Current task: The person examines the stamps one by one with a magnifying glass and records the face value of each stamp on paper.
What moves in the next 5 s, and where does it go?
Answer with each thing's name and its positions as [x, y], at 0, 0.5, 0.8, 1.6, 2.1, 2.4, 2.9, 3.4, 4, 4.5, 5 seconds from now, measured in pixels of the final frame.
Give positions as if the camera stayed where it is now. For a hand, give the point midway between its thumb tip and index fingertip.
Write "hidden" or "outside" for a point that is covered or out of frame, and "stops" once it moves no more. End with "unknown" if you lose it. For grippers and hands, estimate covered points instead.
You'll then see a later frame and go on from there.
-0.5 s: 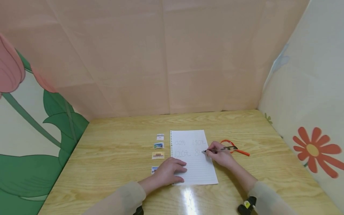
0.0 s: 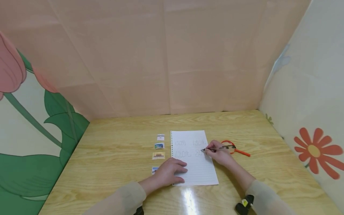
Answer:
black and clear pen: [218, 149] [220, 149] [223, 149] [221, 149] [222, 149] [225, 150] [221, 151] [225, 151] [225, 152] stops
right hand: [213, 151] [214, 151] [217, 150] [216, 151] [217, 150] [219, 151] [216, 153] [220, 153] [219, 154] stops

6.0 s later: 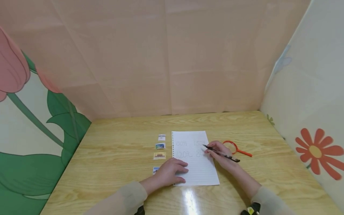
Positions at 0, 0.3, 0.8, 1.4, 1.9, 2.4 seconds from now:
black and clear pen: [221, 153] [219, 156] [216, 158] [227, 157] [242, 155] [258, 154]
left hand: [193, 176] [194, 176] [193, 176] [194, 176] [193, 169] [178, 161]
right hand: [214, 150] [214, 149] [215, 146] [223, 145] [239, 143] [255, 142]

